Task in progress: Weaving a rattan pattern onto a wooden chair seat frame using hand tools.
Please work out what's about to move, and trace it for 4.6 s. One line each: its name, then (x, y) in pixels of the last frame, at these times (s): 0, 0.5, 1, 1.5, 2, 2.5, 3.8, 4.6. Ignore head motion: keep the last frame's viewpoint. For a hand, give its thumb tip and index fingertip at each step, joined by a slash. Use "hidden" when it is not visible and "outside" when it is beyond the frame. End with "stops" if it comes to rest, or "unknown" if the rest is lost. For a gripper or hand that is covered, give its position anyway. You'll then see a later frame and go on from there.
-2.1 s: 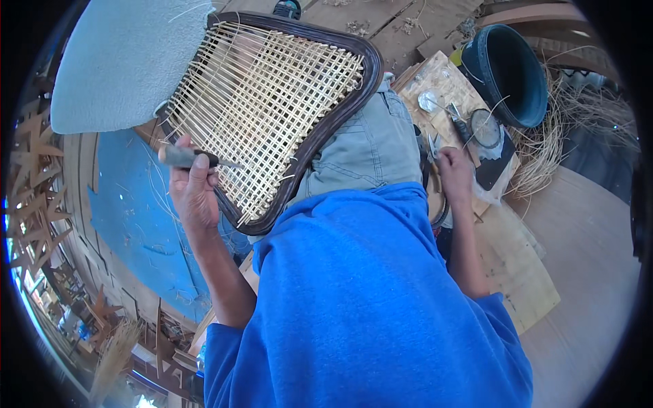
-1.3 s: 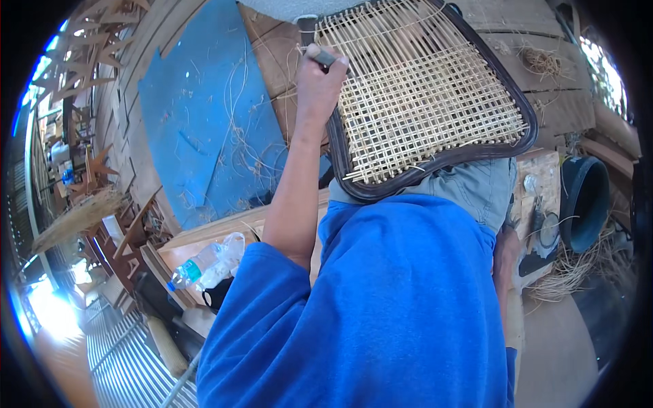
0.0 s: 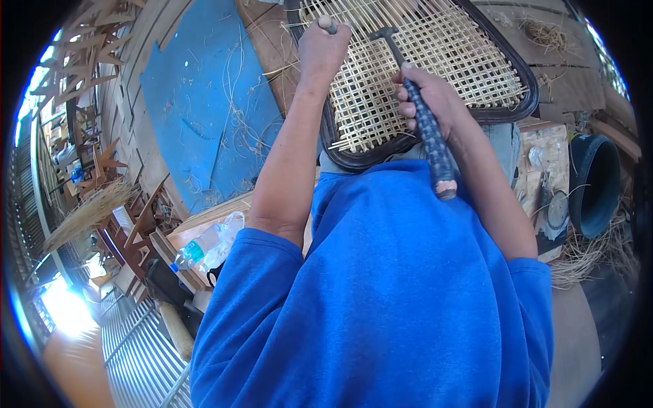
wooden-handled awl: (330, 27) (314, 22) (317, 28) (317, 24) (326, 25) (323, 29) (323, 20) (327, 30)
hammer with black wrapped handle: (418, 110) (421, 110) (404, 113) (424, 109) (416, 109) (424, 110) (425, 106) (438, 105)
left hand: (346, 25)/(338, 30) (334, 18)/(330, 28) (334, 24)/(330, 29) (335, 21)/(333, 28) (343, 21)/(337, 26) (339, 26)/(336, 33) (340, 15)/(339, 20) (344, 23)/(343, 30)
right hand: (404, 65)/(393, 80) (405, 69)/(394, 83) (387, 75)/(379, 91) (410, 71)/(398, 83) (400, 70)/(391, 82) (410, 71)/(399, 84) (412, 69)/(399, 80) (426, 71)/(415, 78)

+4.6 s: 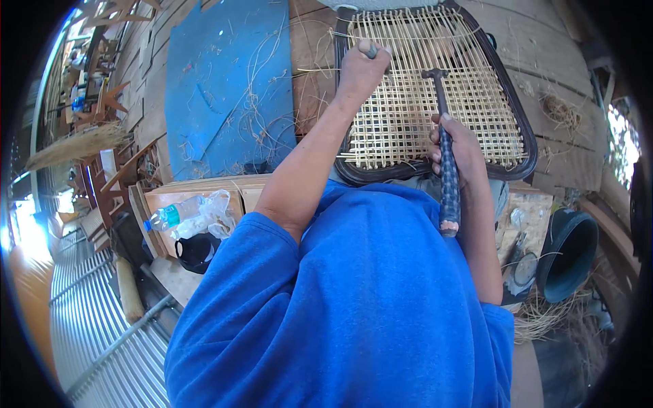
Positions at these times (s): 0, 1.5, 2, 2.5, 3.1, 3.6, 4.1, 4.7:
wooden-handled awl: (370, 51) (387, 46) (389, 47) (393, 46) (399, 50) (397, 48) (402, 50) (404, 48)
hammer with black wrapped handle: (446, 148) (431, 144) (447, 141) (450, 141) (451, 142) (449, 135) (464, 138) (452, 135)
left hand: (388, 50)/(384, 55) (398, 47)/(390, 51) (404, 47)/(397, 52) (408, 46)/(402, 50) (413, 50)/(408, 56) (411, 47)/(404, 50) (419, 50)/(413, 53) (418, 47)/(411, 49)
right hand: (445, 116)/(432, 119) (432, 112)/(420, 117) (450, 108)/(436, 112) (453, 109)/(439, 113) (452, 111)/(439, 115) (454, 103)/(440, 107) (466, 109)/(451, 110) (454, 103)/(441, 107)

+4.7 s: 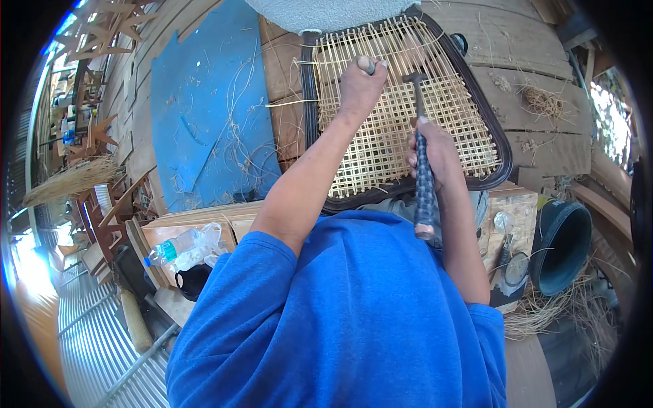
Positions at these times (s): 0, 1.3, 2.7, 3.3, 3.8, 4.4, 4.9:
wooden-handled awl: (368, 67) (336, 108) (339, 88) (339, 81) (345, 73) (336, 78) (335, 80)
hammer with black wrapped handle: (421, 151) (438, 182) (413, 175) (410, 168) (411, 159) (411, 173) (406, 177)
left hand: (382, 65)/(375, 68) (343, 96)/(340, 97) (350, 77)/(346, 87) (352, 74)/(347, 82) (356, 71)/(351, 77) (349, 75)/(341, 86) (351, 78)/(346, 87)
right hand: (421, 120)/(409, 124) (439, 154)/(428, 155) (410, 144)/(398, 148) (407, 137)/(394, 141) (408, 128)/(396, 134) (406, 144)/(394, 148) (402, 146)/(391, 150)

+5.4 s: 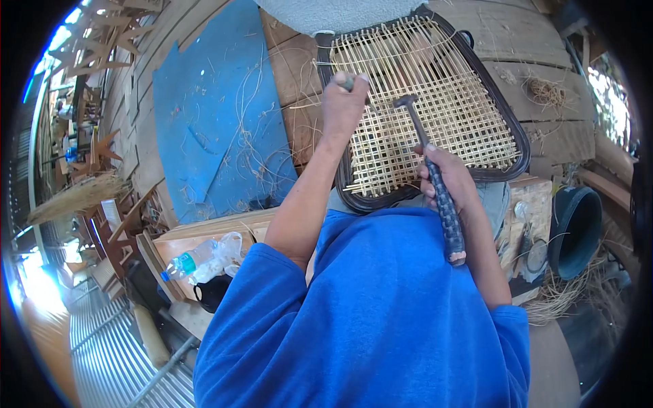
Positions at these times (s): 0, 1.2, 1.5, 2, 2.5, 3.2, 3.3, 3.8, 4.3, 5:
wooden-handled awl: (350, 86) (404, 162) (434, 188) (504, 245) (497, 231) hidden hidden hidden hidden hidden
hammer with black wrapped handle: (435, 175) (519, 260) (484, 268) (475, 262) stops
black-handled shears: hidden hidden hidden (485, 273) (480, 273) (513, 268) (504, 257) (457, 148) (372, 147) (372, 149)
short piece of rattan strand: (307, 107) (307, 107) (307, 107) (307, 107) (307, 107) (307, 107) (307, 107) (332, 108) stops
left hand: (364, 77)/(362, 85) (391, 152)/(401, 150) (423, 182)/(440, 179) (479, 248)/(487, 249) (483, 246)/(487, 246) (463, 176)/(464, 164) (390, 110)/(387, 103) (334, 115)/(332, 109) (329, 116)/(328, 114) (328, 117)/(326, 115)
right hand: (428, 146)/(415, 152) (505, 274)/(512, 268) (462, 284)/(470, 277) (492, 268)/(496, 267) (479, 275)/(483, 273) (509, 274)/(508, 261) (504, 264)/(500, 244) (462, 157)/(453, 166) (349, 129)/(357, 152) (342, 123)/(355, 147)

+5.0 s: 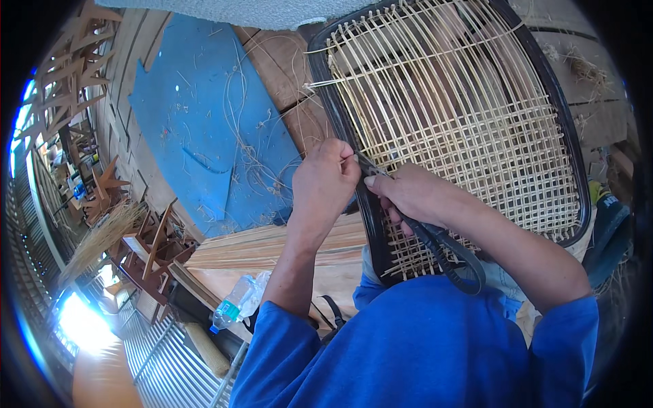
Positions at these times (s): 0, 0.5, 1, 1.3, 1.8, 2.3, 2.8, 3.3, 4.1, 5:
black-handled shears: (413, 216) (463, 226) (537, 313) (525, 279) (542, 268) (542, 268) (542, 268) (542, 268) hidden hidden
short piece of rattan strand: (349, 156) (311, 156) (335, 190) (328, 183) (308, 164) (559, 249) (559, 257) (556, 262) (531, 243) (332, 209)
left hand: (348, 160)/(344, 156) (311, 153)/(313, 149) (320, 175)/(315, 170) (328, 191)/(326, 181) (313, 171)/(304, 154) (544, 247)/(559, 226) (540, 242)/(555, 229) (542, 243)/(556, 229) (531, 257)/(538, 252) (331, 205)/(346, 196)
right hand: (371, 182)/(391, 212) (429, 201)/(446, 222) (540, 284)/(538, 275) (516, 282)/(524, 278) (553, 276)/(563, 273) (553, 252)/(555, 246) (553, 262)/(556, 254) (552, 267)/(550, 264) (526, 236)/(516, 220) (382, 136)/(360, 140)

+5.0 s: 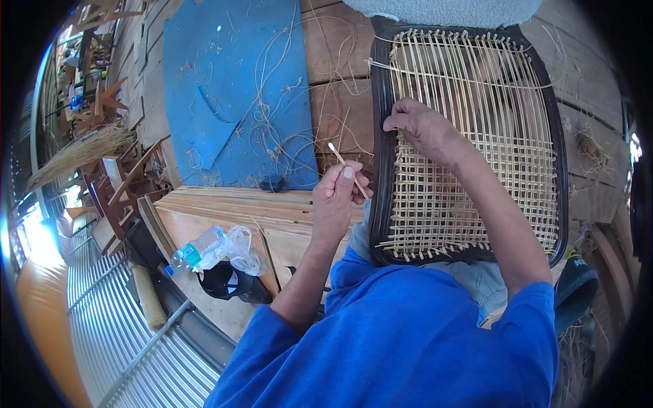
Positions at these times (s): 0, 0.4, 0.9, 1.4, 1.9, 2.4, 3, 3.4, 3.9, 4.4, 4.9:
short piece of rattan strand: (348, 170) (367, 163) (377, 152) (380, 151) (378, 153) (379, 155) (364, 165) (359, 161) (354, 157) (350, 157) (347, 157)
left hand: (347, 167)/(360, 167) (370, 161)/(378, 163) (382, 156)/(387, 161) (383, 153)/(386, 162) (383, 151)/(384, 162) (383, 154)/(385, 164) (367, 164)/(375, 168) (362, 161)/(372, 164) (356, 157)/(368, 158) (352, 156)/(363, 157) (350, 156)/(362, 156)
right hand: (406, 129)/(388, 125) (400, 128)/(393, 123) (399, 130)/(393, 125) (395, 128)/(391, 105) (391, 128)/(392, 100) (392, 127)/(393, 105) (402, 130)/(398, 122) (412, 132)/(404, 123) (408, 128)/(401, 122) (403, 126)/(402, 124) (402, 125)/(402, 126)

